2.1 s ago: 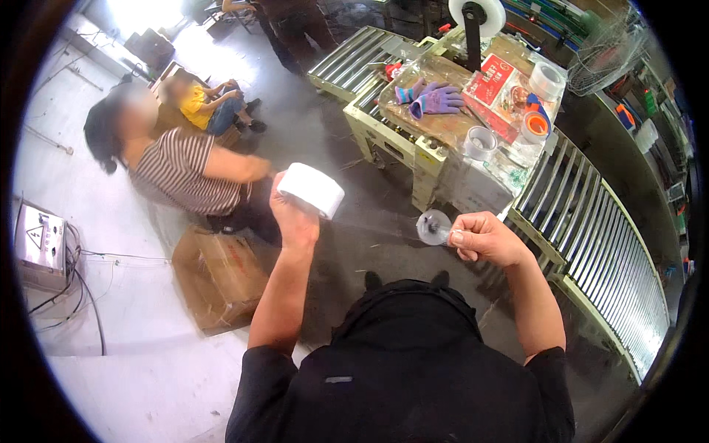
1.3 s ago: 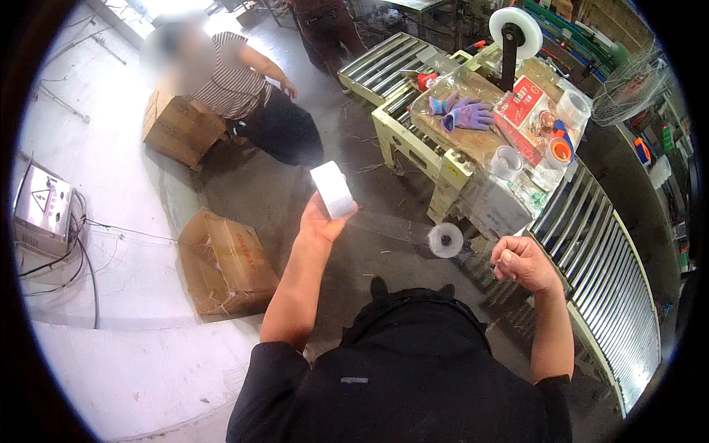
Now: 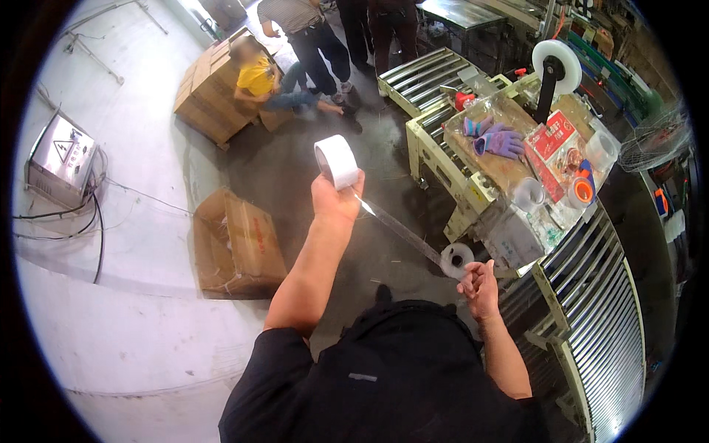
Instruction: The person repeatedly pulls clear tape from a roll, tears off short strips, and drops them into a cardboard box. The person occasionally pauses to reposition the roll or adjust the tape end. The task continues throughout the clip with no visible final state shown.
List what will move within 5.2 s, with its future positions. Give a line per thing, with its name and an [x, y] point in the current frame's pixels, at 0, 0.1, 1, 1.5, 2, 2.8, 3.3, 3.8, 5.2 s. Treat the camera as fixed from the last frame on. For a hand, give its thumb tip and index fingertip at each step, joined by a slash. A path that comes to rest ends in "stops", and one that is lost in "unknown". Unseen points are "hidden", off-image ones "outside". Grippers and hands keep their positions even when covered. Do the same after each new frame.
white roll of clear tape: [337, 162] [343, 158] [408, 171] [392, 220] [381, 210] [358, 201] [336, 192] [360, 181] [381, 225]
left hand: [331, 166]/[336, 156] [335, 159]/[341, 149] [400, 177]/[382, 143] [396, 198]/[404, 186] [387, 189]/[395, 183] [374, 180]/[369, 179] [352, 173]/[348, 176] [369, 182]/[370, 173] [378, 206]/[387, 190]
right hand: [497, 258]/[470, 267] [503, 255]/[478, 257] [419, 220]/[427, 226] [414, 246]/[421, 254] [429, 249]/[433, 259] [430, 258]/[435, 266] [438, 265]/[441, 273] [470, 246]/[456, 236] [434, 252]/[437, 259]

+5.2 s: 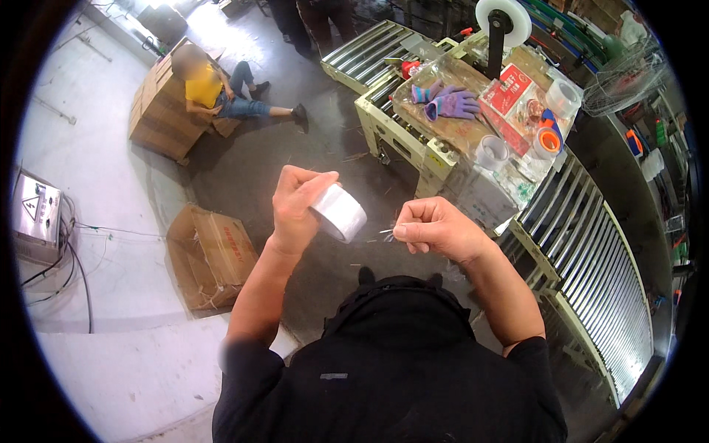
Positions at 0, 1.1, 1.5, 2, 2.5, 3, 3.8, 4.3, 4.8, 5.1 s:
white roll of clear tape: [338, 213] [280, 189] [281, 174] [329, 166] [354, 210] [332, 216] [293, 204] [271, 197] [284, 182] [318, 178]
left hand: [332, 193]/[337, 175] [284, 183]/[288, 179] [285, 169]/[291, 166] [324, 152]/[329, 142] [347, 189]/[353, 176] [326, 193]/[326, 181] [273, 185]/[280, 178] [277, 185]/[274, 183] [300, 162]/[298, 164] [330, 158]/[325, 157]
right hand: [397, 231]/[402, 238] [416, 229]/[422, 236] [452, 191]/[429, 200] [351, 204]/[350, 195] [370, 216]/[375, 225] [394, 231]/[399, 239] [398, 239]/[405, 245] [406, 237]/[413, 243] [405, 222]/[410, 191] [345, 212]/[343, 175]

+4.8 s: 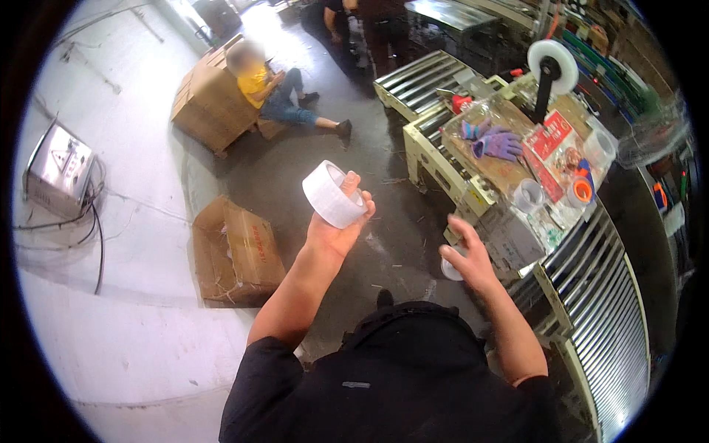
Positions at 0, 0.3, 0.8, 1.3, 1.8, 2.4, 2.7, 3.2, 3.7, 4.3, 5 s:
white roll of clear tape: [333, 195] [369, 196] [386, 227] [352, 229] [331, 209] [297, 192] [297, 189] [314, 173] [356, 172] [375, 207] [364, 218]
left hand: [353, 178]/[349, 180] [384, 180]/[378, 178] [380, 210]/[398, 195] [343, 209]/[349, 196] [319, 200]/[319, 185] [292, 186]/[291, 180] [296, 183]/[300, 182] [321, 175]/[331, 169] [359, 176]/[373, 172] [352, 197]/[351, 171] [357, 196]/[360, 180]
right hand: [441, 252]/[448, 223] [390, 233]/[392, 198] [399, 226]/[400, 237] [426, 241]/[425, 250] [437, 242]/[433, 251] [433, 245]/[431, 256] [432, 250]/[427, 261] [465, 234]/[456, 240] [388, 221]/[389, 201] [404, 224]/[397, 232] [430, 238]/[422, 247]

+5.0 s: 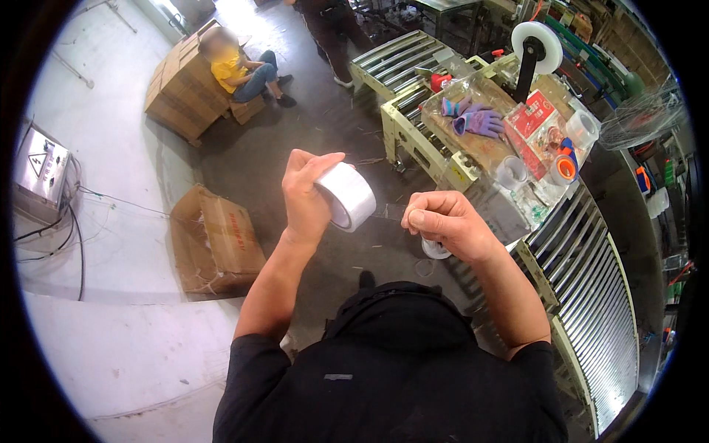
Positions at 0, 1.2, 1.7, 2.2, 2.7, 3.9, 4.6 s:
white roll of clear tape: [346, 196] [281, 181] [327, 169] [365, 184] [334, 196] [288, 322] [271, 335]
left hand: [338, 173]/[341, 156] [289, 167]/[288, 164] [336, 153]/[330, 152] [369, 168]/[341, 133] [327, 178]/[324, 160] [296, 314]/[304, 321] [277, 327]/[281, 323]
right hand: [418, 215]/[410, 224] [421, 231]/[415, 240] [411, 208]/[410, 196] [382, 223]/[383, 222] [381, 244]/[387, 251] [366, 374]/[360, 373] [277, 363]/[281, 352]

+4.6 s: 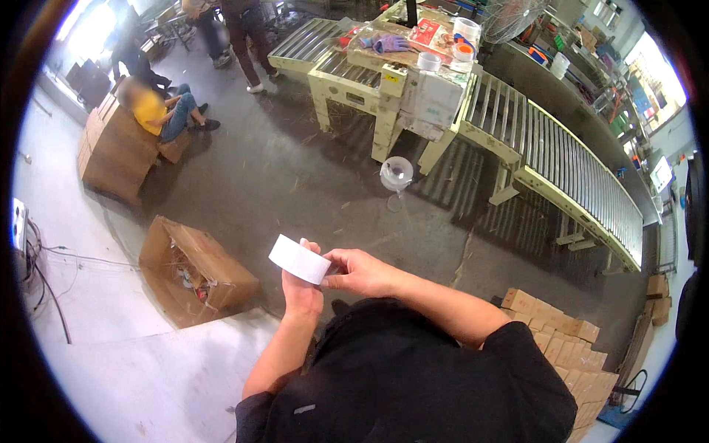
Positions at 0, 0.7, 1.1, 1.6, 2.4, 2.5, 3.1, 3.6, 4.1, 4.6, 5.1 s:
white roll of clear tape: [299, 259] [286, 266] [270, 264] [248, 263] [275, 262] [286, 267] [287, 274] [248, 271] [248, 269] [248, 280] [338, 282]
long clear tape strip: hidden hidden hidden hidden hidden hidden hidden hidden [354, 287] [386, 220] [450, 214]
left hand: [301, 247]/[303, 245] [268, 262]/[262, 241] [263, 263]/[268, 253] [254, 257]/[267, 252] [283, 257]/[295, 242] [285, 263]/[289, 246] [270, 268]/[261, 249] [246, 268]/[250, 260] [229, 263]/[236, 264] [255, 273]/[257, 269] [337, 282]/[343, 280]
right hand: [321, 282]/[319, 273] [333, 281]/[335, 284] [349, 269]/[355, 272] [365, 265]/[366, 270] [303, 289]/[299, 276] [307, 289]/[304, 280] [344, 284]/[348, 287] [364, 271]/[371, 274] [394, 292]/[397, 293] [416, 218]/[413, 203] [454, 221]/[463, 209]

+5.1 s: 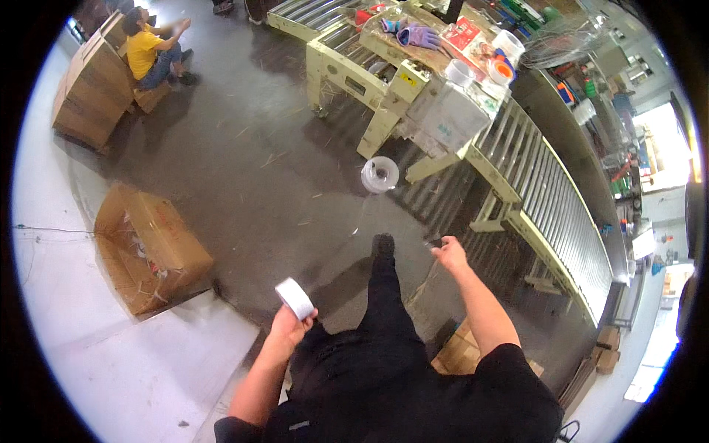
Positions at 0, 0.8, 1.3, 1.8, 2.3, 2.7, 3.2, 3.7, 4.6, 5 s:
white roll of clear tape: [295, 299] [350, 308] [337, 317] [312, 310] [239, 337] [192, 320] [155, 305] [263, 301] [304, 236] [276, 229]
long clear tape strip: [430, 243] [373, 225] [370, 213] [268, 223] [53, 260] [149, 267] hidden hidden hidden hidden
small clear tape scrap: hidden hidden hidden hidden hidden hidden hidden hidden [356, 194] [274, 194]
left hand: [294, 299]/[301, 298] [352, 305]/[355, 306] [339, 316]/[342, 316] [308, 306]/[312, 304] [233, 343]/[239, 330] [191, 327]/[192, 315] [148, 319]/[150, 314] [254, 302]/[253, 296] [300, 243]/[292, 235] [285, 239]/[275, 238]
right hand: [432, 252]/[444, 241] [379, 241]/[381, 241] [374, 219]/[381, 214] [275, 231]/[283, 224] [60, 257]/[53, 250] [149, 258]/[147, 257] [130, 272]/[139, 277] [367, 220]/[370, 224] [351, 196]/[352, 201] [281, 194]/[287, 202]

